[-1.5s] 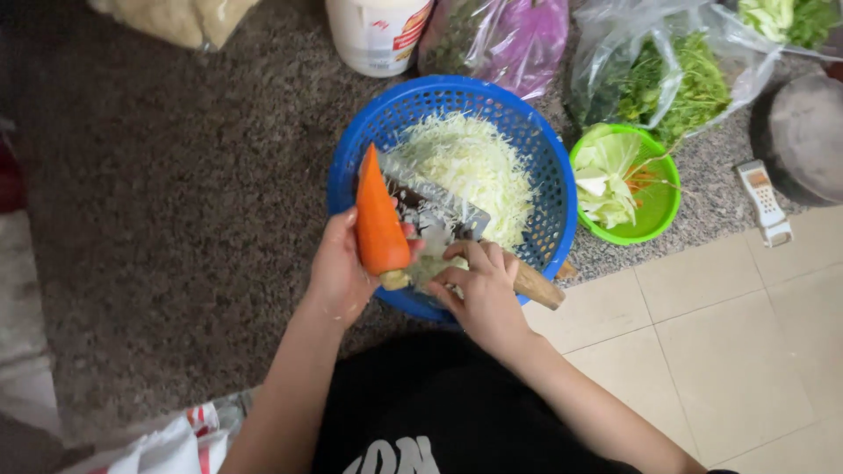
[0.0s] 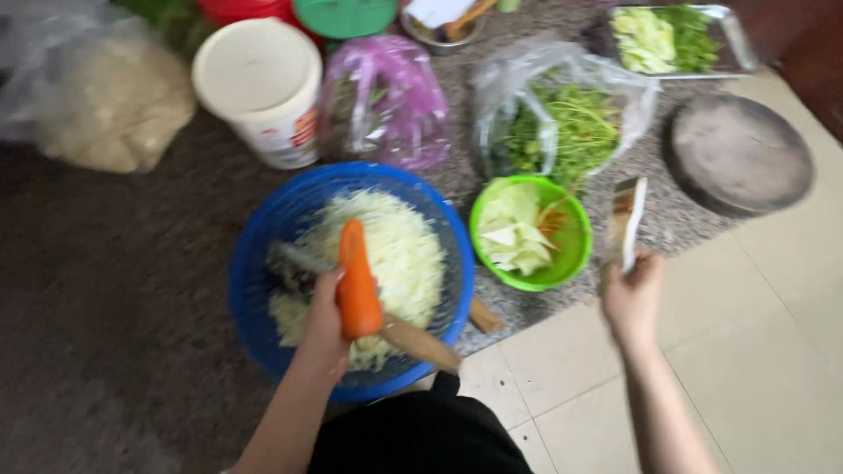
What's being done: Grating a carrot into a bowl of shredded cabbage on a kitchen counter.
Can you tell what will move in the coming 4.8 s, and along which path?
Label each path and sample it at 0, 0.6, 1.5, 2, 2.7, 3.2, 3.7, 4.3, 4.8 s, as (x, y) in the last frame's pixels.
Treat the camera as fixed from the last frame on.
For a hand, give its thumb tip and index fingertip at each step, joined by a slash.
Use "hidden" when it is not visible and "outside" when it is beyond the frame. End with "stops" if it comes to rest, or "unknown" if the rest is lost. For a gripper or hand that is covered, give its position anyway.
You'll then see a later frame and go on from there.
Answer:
orange carrot: (357, 283) (361, 292) (372, 320) (320, 313) (259, 316) (345, 318) (332, 302) (369, 323) (310, 287)
white handheld grater: (626, 230) (357, 275) (363, 279) (306, 309) (250, 316) (324, 324) (307, 317) (339, 289) (312, 335)
wide cabbage slicer blade with round wooden handle: (369, 311) (369, 311) (369, 311) (369, 311) (401, 288) (377, 305) stops
left hand: (338, 269)/(363, 269) (354, 281)/(352, 258) (355, 302)/(359, 281) (324, 300)/(340, 289) (259, 297)/(283, 280) (347, 307)/(356, 294) (314, 285)/(318, 264) (351, 302)/(359, 285) (290, 273)/(311, 263)
right hand: (611, 263)/(627, 255) (381, 267)/(372, 281) (386, 262)/(373, 280) (352, 304)/(352, 298) (436, 327)/(444, 301) (353, 312)/(367, 280) (346, 292)/(355, 271) (373, 261)/(377, 282) (355, 310)/(353, 306)

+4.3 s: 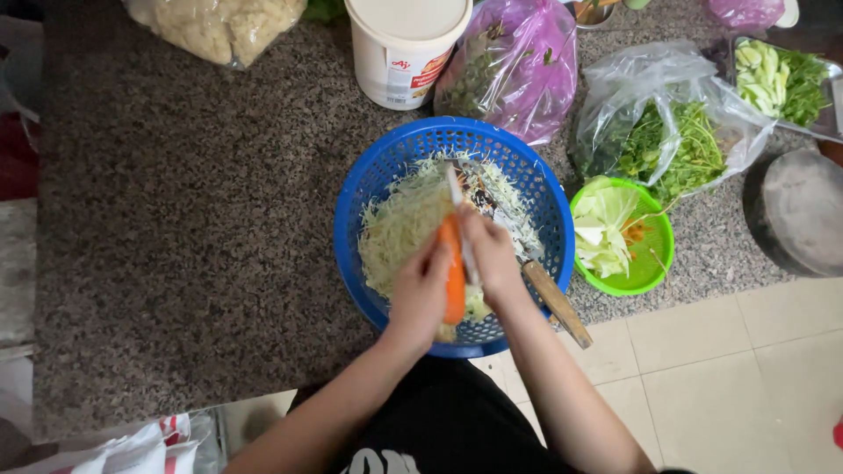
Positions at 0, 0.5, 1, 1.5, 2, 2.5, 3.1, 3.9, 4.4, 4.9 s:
orange carrot: (452, 270) (398, 220) (436, 250) (446, 267) (394, 215) (383, 204) (386, 221) (477, 227) (517, 207) (579, 209)
white handheld grater: (462, 226) (436, 263) (454, 253) (461, 249) (439, 281) (465, 268) (473, 266) stops
kitchen knife with flat wooden handle: hidden hidden hidden hidden hidden hidden hidden (497, 261) (596, 205) (603, 222)
left hand: (444, 245)/(445, 230) (388, 200)/(401, 197) (427, 226)/(439, 217) (439, 233)/(450, 248) (381, 194)/(398, 190) (387, 195)/(373, 184) (392, 221)/(377, 207) (474, 200)/(482, 206) (517, 180)/(517, 191) (593, 213)/(590, 211)
right hand: (468, 211)/(455, 233) (441, 254)/(429, 250) (458, 246)/(444, 257) (465, 236)/(452, 258) (438, 269)/(419, 265) (457, 273)/(472, 243) (571, 266)/(582, 251) (493, 260)/(523, 224) (583, 269)/(605, 236) (593, 257)/(663, 218)

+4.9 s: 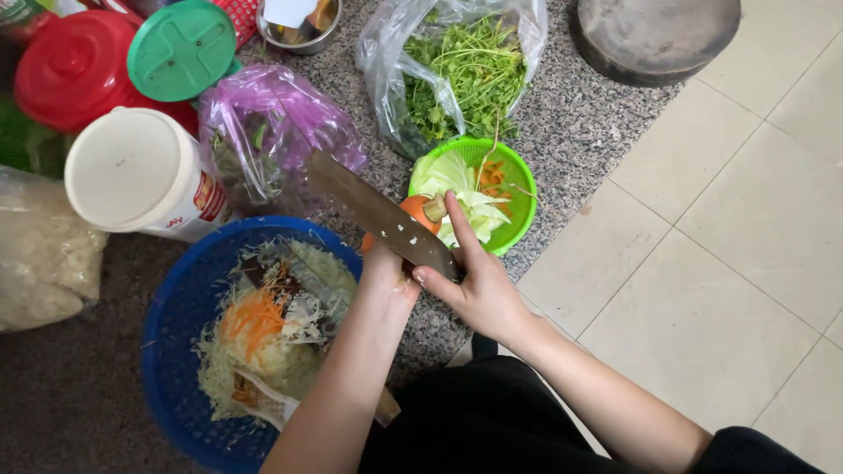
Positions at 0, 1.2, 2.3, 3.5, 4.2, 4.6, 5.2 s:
orange carrot: (411, 213) (397, 230) (383, 246) (267, 312) (221, 392) (271, 387) (298, 370)
white handheld grater: (273, 402) (273, 402) (273, 402) (273, 402) (268, 398) (287, 375) (295, 383)
kitchen knife with flat wooden handle: (406, 237) (416, 197) (491, 253) (442, 266) (443, 300) stops
left hand: (424, 209)/(426, 205) (391, 206)/(405, 210) (342, 215)/(381, 206) (243, 295)/(278, 264) (178, 391)/(210, 362) (237, 387)/(260, 361) (266, 372)/(281, 340)
right hand: (418, 275)/(456, 190) (434, 237)/(449, 204) (478, 225)/(472, 205) (439, 299)/(438, 259) (324, 414)/(304, 360) (331, 378)/(326, 326) (335, 367)/(335, 333)

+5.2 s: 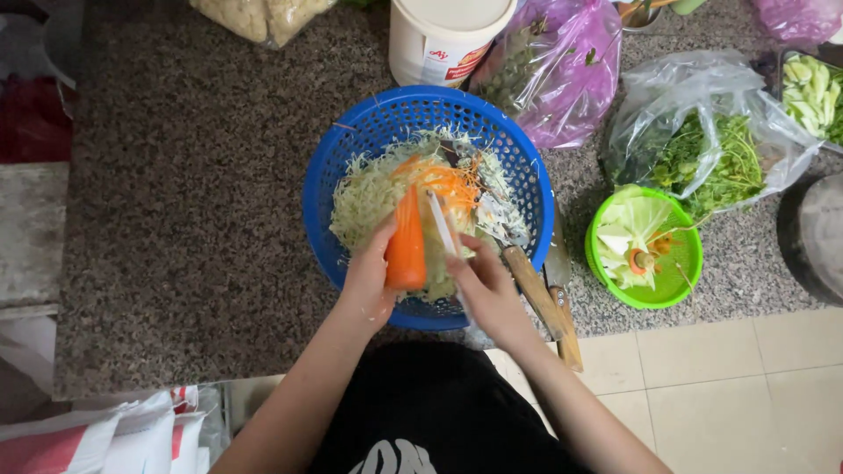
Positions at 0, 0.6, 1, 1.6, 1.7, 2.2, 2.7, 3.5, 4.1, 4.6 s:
orange carrot: (407, 241) (419, 248) (410, 245) (391, 218) (450, 270) (393, 208) (459, 267) (340, 165) (385, 196) (407, 208)
white handheld grater: (449, 250) (453, 249) (431, 247) (421, 275) (460, 236) (427, 277) (468, 226) (474, 273) (489, 267) (485, 267)
left hand: (390, 220)/(409, 207) (407, 228)/(411, 209) (399, 224)/(400, 205) (378, 192)/(400, 187) (440, 246)/(446, 232) (374, 181)/(386, 170) (457, 237)/(456, 227) (370, 184)/(344, 172) (392, 224)/(372, 183) (410, 239)/(398, 191)
right hand: (449, 265)/(454, 240) (460, 263)/(466, 235) (441, 247)/(437, 237) (443, 269)/(441, 254) (466, 240)/(458, 241) (443, 260)/(436, 249) (469, 235)/(456, 259) (480, 262)/(466, 264) (493, 263)/(478, 255) (489, 261)/(476, 259)

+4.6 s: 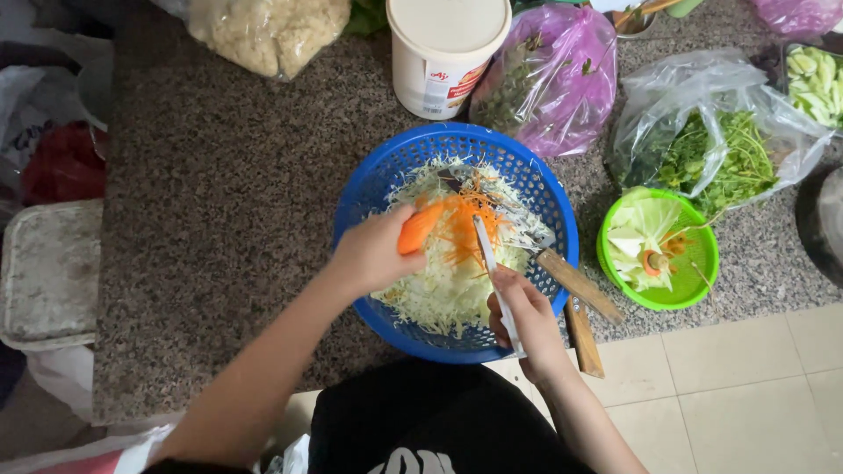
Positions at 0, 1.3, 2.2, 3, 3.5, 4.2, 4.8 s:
orange carrot: (418, 229) (435, 249) (462, 288) (403, 228) (448, 271) (459, 273) (441, 267)
white handheld grater: (497, 282) (456, 266) (461, 234) (436, 287) (455, 247) (465, 237) (458, 266)
left hand: (423, 259)/(409, 213) (422, 219)/(430, 221) (452, 260)/(455, 239) (404, 211)/(420, 213) (420, 224)/(423, 221) (445, 247)/(453, 241) (425, 241)/(443, 243)
right hand: (501, 275)/(488, 274) (461, 259)/(451, 262) (463, 237)/(468, 218) (446, 275)/(444, 264) (463, 245)/(455, 239) (469, 240)/(461, 233) (465, 259)/(462, 248)

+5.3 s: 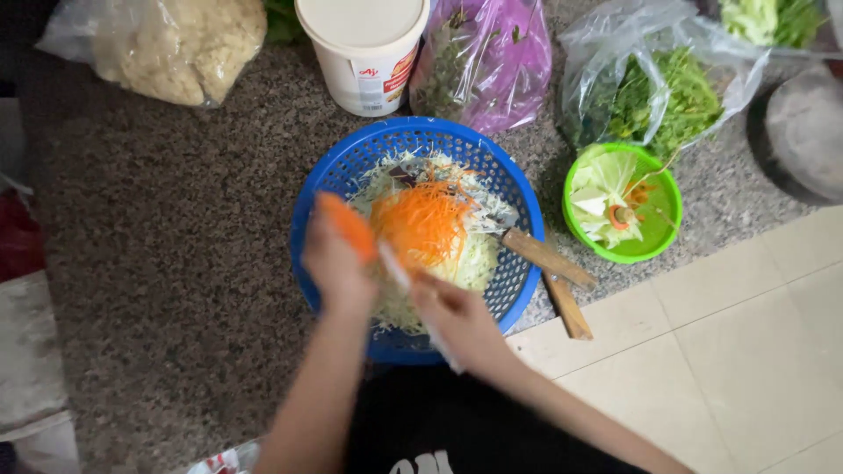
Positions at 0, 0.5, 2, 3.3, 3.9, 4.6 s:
orange carrot: (346, 226) (390, 250) (366, 237) (393, 253) (340, 230) (369, 242)
white handheld grater: (418, 303) (445, 266) (418, 278) (415, 270) (411, 298) (442, 294)
left hand: (328, 208)/(350, 215) (360, 239)/(387, 227) (349, 221)/(363, 226) (368, 238)/(383, 225) (316, 216)/(328, 217) (343, 226)/(355, 214)
right hand: (427, 286)/(423, 270) (447, 258)/(442, 243) (422, 264)/(417, 250) (417, 259)/(423, 237) (417, 283)/(417, 263) (446, 281)/(430, 277)

